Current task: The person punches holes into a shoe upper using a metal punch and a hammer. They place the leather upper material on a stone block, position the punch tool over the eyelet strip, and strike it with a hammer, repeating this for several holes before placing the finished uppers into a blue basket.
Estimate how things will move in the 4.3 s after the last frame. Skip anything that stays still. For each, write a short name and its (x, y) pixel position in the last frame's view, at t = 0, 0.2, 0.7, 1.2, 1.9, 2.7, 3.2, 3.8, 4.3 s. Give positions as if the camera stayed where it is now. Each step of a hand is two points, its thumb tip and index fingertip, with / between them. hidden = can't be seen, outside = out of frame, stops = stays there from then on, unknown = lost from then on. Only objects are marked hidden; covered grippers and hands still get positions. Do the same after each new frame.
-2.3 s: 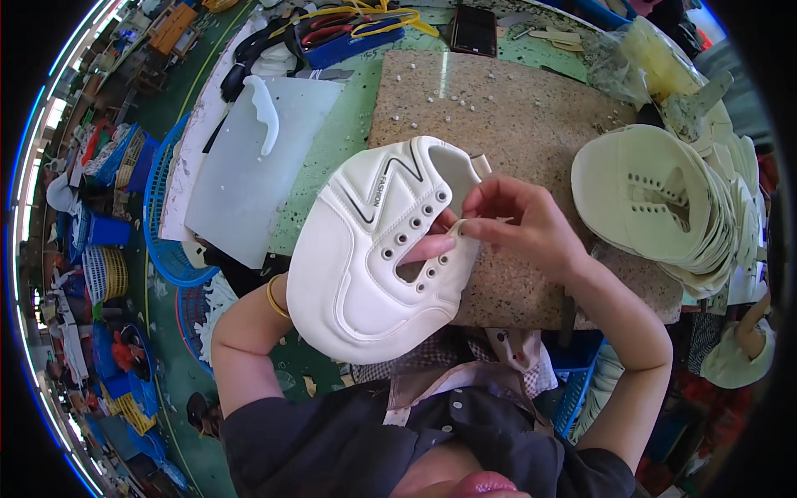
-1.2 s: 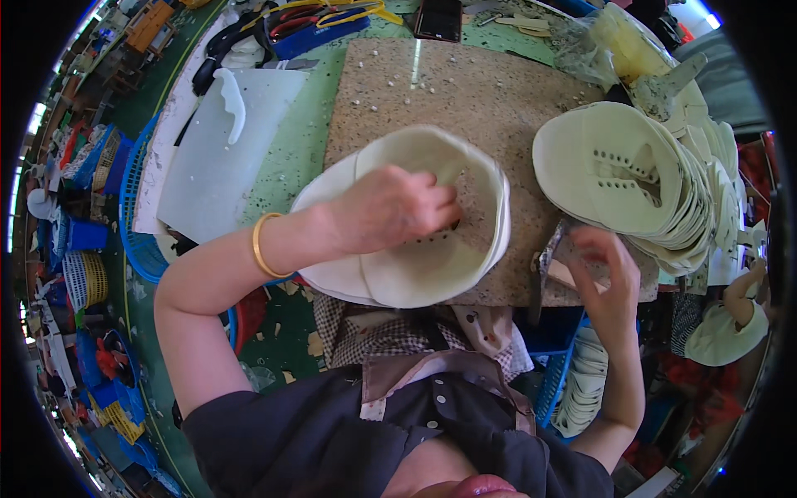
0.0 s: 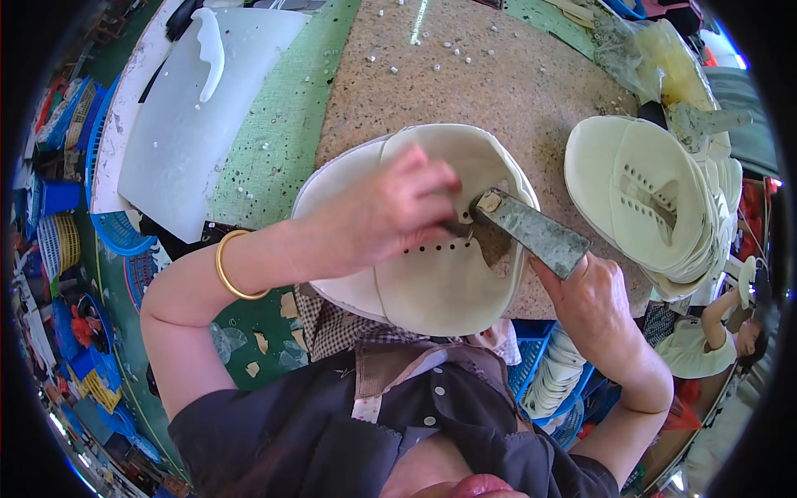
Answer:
wooden-handled hammer: (533, 234) (530, 246) (550, 242) (603, 227) (629, 232) (597, 225) (559, 232) (603, 189) (575, 255)
metal punch: (456, 229) (427, 164) (452, 171) (476, 188) (445, 151) (425, 151) (417, 152) (389, 157) (381, 146)
left hand: (433, 232)/(448, 210) (453, 194)/(445, 186) (462, 179)/(458, 174) (475, 209)/(476, 196) (457, 176)/(450, 163) (439, 166)/(432, 158) (426, 172)/(414, 167) (404, 170)/(399, 164) (403, 161)/(398, 155)
right hand: (538, 272)/(565, 262) (532, 275)/(559, 268) (541, 274)/(570, 274) (571, 284)/(596, 257) (593, 279)/(610, 275) (580, 274)/(596, 270) (565, 273)/(585, 264) (583, 255)/(594, 237) (558, 308)/(570, 272)

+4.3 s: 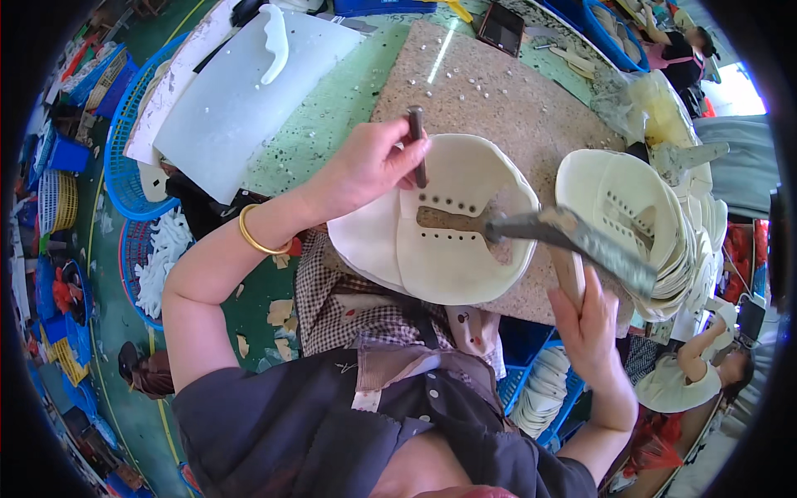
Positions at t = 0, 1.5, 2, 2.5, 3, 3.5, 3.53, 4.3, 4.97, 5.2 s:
wooden-handled hammer: (564, 239) (579, 256) (576, 252) (572, 258) (558, 245) (524, 271) (523, 270) (501, 307) (488, 311) (488, 311)
metal punch: (418, 147) (470, 206) (453, 203) (440, 205) (434, 208) (421, 200) (416, 201) (419, 168) (451, 198) (458, 202)
left hand: (435, 160)/(429, 157) (470, 227)/(468, 219) (459, 215)/(455, 212) (445, 218)/(439, 214) (441, 220)/(436, 218) (433, 220)/(425, 217) (430, 209)/(422, 212) (431, 178)/(423, 169) (461, 204)/(457, 206) (466, 213)/(457, 212)
right hand: (549, 297)/(560, 266) (564, 314)/(578, 296) (562, 303)/(567, 301) (553, 312)/(565, 291) (541, 306)/(555, 281) (532, 316)/(542, 305) (530, 315)/(541, 310) (500, 342)/(507, 317) (485, 342)/(489, 328) (487, 341)/(484, 331)

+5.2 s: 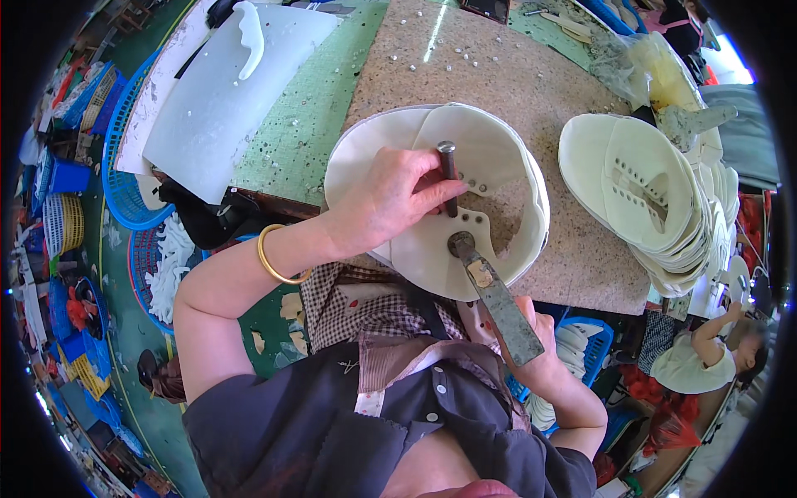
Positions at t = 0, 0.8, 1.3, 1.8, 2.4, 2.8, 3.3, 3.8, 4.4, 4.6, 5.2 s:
white shoe upper with eyelets: (438, 209) (438, 209) (468, 98) (454, 149) (424, 128) (374, 116) (375, 117) (357, 105) (361, 92) (372, 99) (425, 153)
wooden-handled hammer: (493, 294) (630, 275) (562, 268) stops
metal punch: (450, 178) (447, 222) hidden hidden hidden hidden hidden hidden hidden hidden hidden
left hand: (459, 190)/(451, 190) (447, 261)/(460, 208) (458, 157)/(469, 138) (477, 159)/(484, 122) (415, 134)/(424, 90) (366, 109)/(377, 70) (360, 103)/(370, 67) (336, 90)/(352, 59) (341, 84)/(353, 55) (356, 90)/(368, 59) (432, 138)/(442, 107)
right hand: (497, 324)/(492, 314) (611, 302)/(615, 301) (580, 262)/(602, 242) (519, 173)/(533, 145) (618, 110)/(599, 104) (594, 119)/(566, 109) (533, 181)/(514, 162) (571, 126)/(560, 117) (610, 119)/(610, 116) (616, 97)/(616, 96) (511, 145)/(503, 125)

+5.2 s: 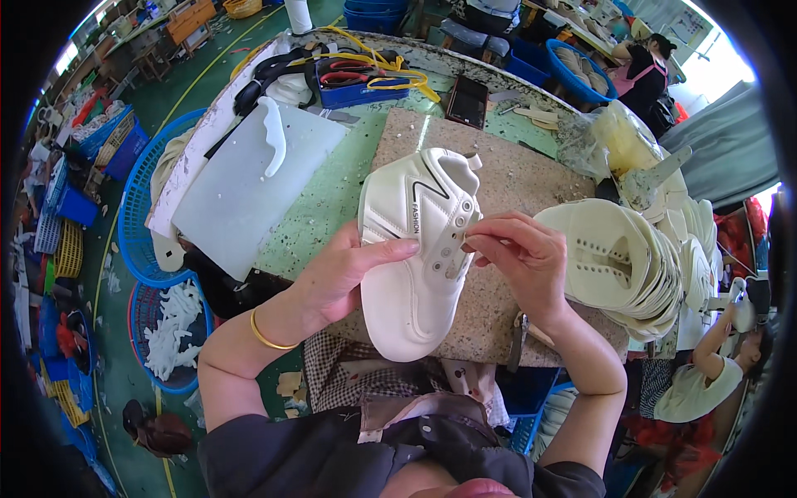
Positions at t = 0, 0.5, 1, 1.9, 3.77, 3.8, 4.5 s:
white shoe upper with eyelets: (415, 253) (428, 261) (442, 245) (430, 261) (549, 236) (568, 238) hidden
wooden-handled hammer: (523, 334) (523, 334) (523, 334) (552, 311) (527, 336) stops
large stack of eyeleted shoe uppers: (613, 264) (613, 264) (613, 264) (613, 264) (615, 274) (612, 273) (607, 192)
left hand: (419, 245)/(427, 219) (433, 258)/(443, 230) (438, 282)/(451, 245) (430, 260)/(431, 260) (519, 277)/(549, 255) (542, 281)/(574, 262) (637, 323)/(669, 254)
right hand: (477, 244)/(470, 229) (481, 253)/(478, 241) (478, 261)/(506, 235) (542, 343)/(546, 331) (647, 343)/(654, 337) (648, 339)/(648, 332) (683, 285)/(670, 265)

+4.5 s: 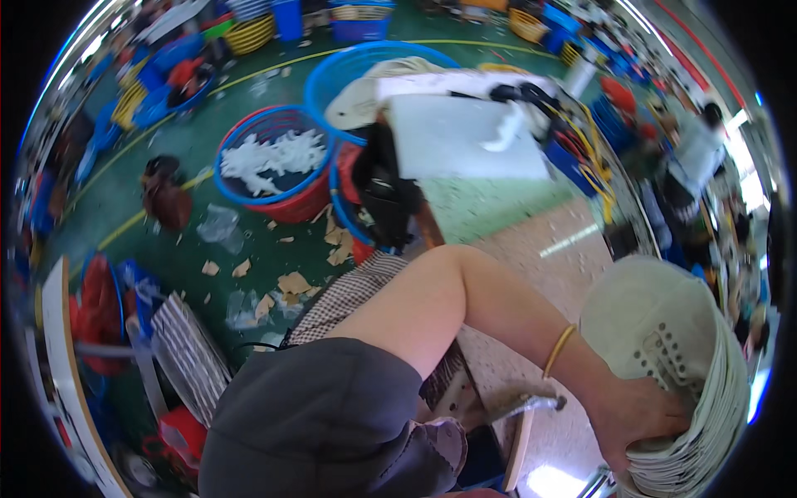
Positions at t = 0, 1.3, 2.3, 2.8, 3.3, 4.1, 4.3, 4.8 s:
large stack of eyeleted shoe uppers: (666, 373) (397, 98) (394, 87) stops
white plastic cutting board: (463, 137) (463, 137) (463, 137) (463, 137) (463, 137) (466, 129) (416, 122) (391, 99)
white curved plastic handle: (507, 128) (507, 128) (507, 128) (507, 128) (507, 128) (540, 131) (547, 150) (547, 150)
left hand: (614, 470)/(671, 437) (381, 124)/(380, 108) (364, 161)/(365, 149) (403, 163)/(405, 162) (404, 153)/(408, 157) (415, 90)/(417, 103) (340, 76)/(351, 84) (271, 60)/(296, 62)
right hand: outside/(638, 482) (351, 127)/(326, 124) (389, 141)/(346, 146) (586, 249)/(518, 204) (566, 187)/(568, 175) (547, 162)/(560, 143) (586, 208)/(604, 190) (600, 274)/(626, 266)

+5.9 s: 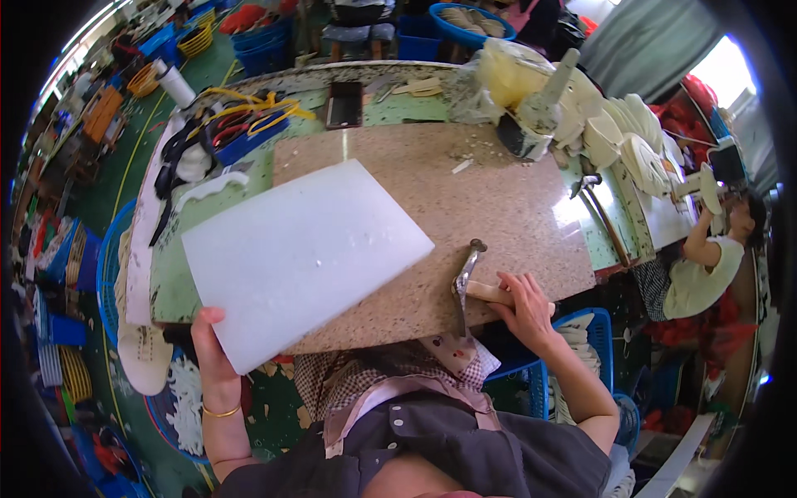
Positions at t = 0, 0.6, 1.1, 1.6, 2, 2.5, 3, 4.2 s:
wooden-handled hammer: (479, 290) (555, 238) stops
metal punch: hidden hidden (276, 156) (284, 140) (289, 132) (293, 124) (304, 135) (304, 135)
white plastic cutting board: (305, 259) (366, 241) stops
small stack of white shoe uppers: (603, 139) (603, 139) (603, 139) (603, 139) (603, 139) (603, 143) (605, 136) (269, 94)
left hand: (215, 310)/(234, 276) (257, 248)/(263, 261) (245, 190)/(242, 190) (353, 129)/(364, 121) (281, 148)/(286, 135) (238, 181)/(248, 154) (237, 186)/(247, 155) (248, 137)/(254, 117)
right hand: (501, 303)/(506, 271) (582, 289)/(573, 268) (449, 383)/(447, 379) (497, 387)/(484, 372) (583, 267)/(581, 259) (595, 109)/(611, 97) (611, 156)/(610, 147) (552, 97)/(562, 89)

